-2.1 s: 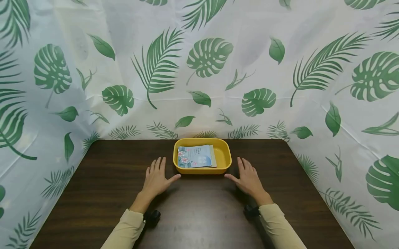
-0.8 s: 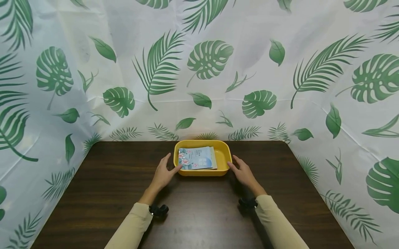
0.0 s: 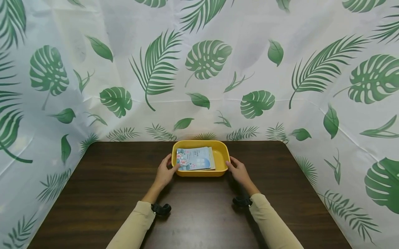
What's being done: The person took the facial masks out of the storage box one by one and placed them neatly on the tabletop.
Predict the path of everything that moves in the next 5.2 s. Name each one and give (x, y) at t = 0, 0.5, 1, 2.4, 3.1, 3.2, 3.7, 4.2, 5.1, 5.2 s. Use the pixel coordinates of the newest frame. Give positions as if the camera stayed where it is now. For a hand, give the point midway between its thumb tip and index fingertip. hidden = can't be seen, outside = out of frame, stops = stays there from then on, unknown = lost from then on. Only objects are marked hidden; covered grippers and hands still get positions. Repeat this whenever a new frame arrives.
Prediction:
yellow plastic storage box: (201, 158) (201, 159) (197, 161) (169, 171) stops
blue floral facial mask packet: (193, 158) (193, 158) (193, 158) (193, 158) (193, 158) (193, 158) (193, 158) (193, 158) (162, 171) (162, 171)
left hand: (182, 158) (181, 158) (177, 161) (146, 173) stops
right hand: (234, 159) (234, 159) (230, 161) (203, 172) (204, 172) (205, 172) (209, 163) (199, 157) (185, 166) (185, 167)

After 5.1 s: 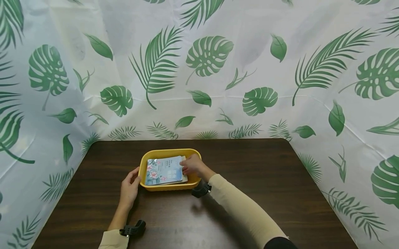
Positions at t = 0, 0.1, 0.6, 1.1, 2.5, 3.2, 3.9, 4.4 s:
blue floral facial mask packet: (164, 170) (164, 170) (162, 170) (163, 169) (180, 155) (197, 144) (217, 142) (220, 148)
right hand: (187, 165) (187, 166) (184, 166) (183, 166) (200, 149) (219, 139) (238, 141) (240, 145)

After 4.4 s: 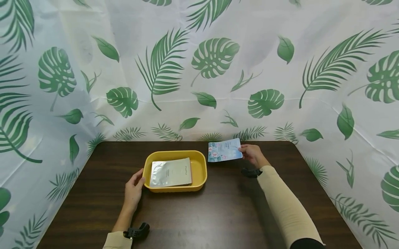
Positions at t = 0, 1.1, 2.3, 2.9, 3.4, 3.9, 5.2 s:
blue floral facial mask packet: (225, 150) (227, 160) stops
right hand: (245, 148) (249, 153) (225, 144) (209, 149) (200, 156) (194, 164) (192, 168)

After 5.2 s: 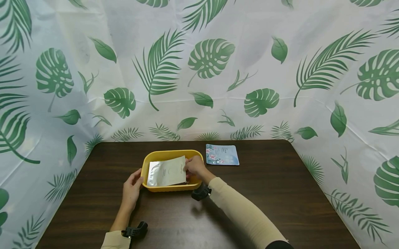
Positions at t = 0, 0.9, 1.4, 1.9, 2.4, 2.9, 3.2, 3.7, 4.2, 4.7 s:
cream facial mask packet: (167, 172) (175, 168) (185, 161) (202, 155) (218, 152) (232, 150) (237, 150) (243, 149) (249, 149) (254, 151)
right hand: (190, 168) (197, 160) (208, 154) (225, 149) (240, 147) (254, 146) (259, 146) (264, 146) (270, 146) (275, 147)

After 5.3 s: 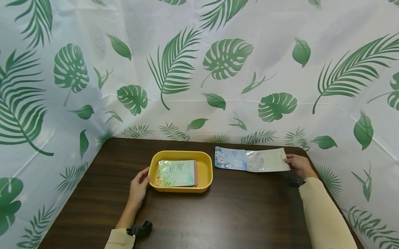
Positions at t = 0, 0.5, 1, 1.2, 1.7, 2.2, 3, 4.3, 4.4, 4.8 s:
right hand: (290, 158) (292, 163) (296, 165) (294, 164) (284, 157) (270, 151) (252, 149) (222, 149) (219, 150) (212, 152)

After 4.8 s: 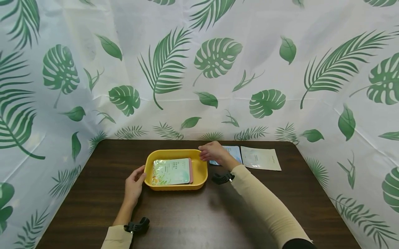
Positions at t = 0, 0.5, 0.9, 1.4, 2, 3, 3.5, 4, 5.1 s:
green floral facial mask packet: (171, 172) (171, 172) (171, 172) (171, 171) (168, 171) (171, 168) (174, 165) (182, 161) (211, 162)
right hand: (205, 149) (199, 155) (195, 163) (193, 169) (189, 168) (191, 163) (196, 160) (204, 158) (234, 162)

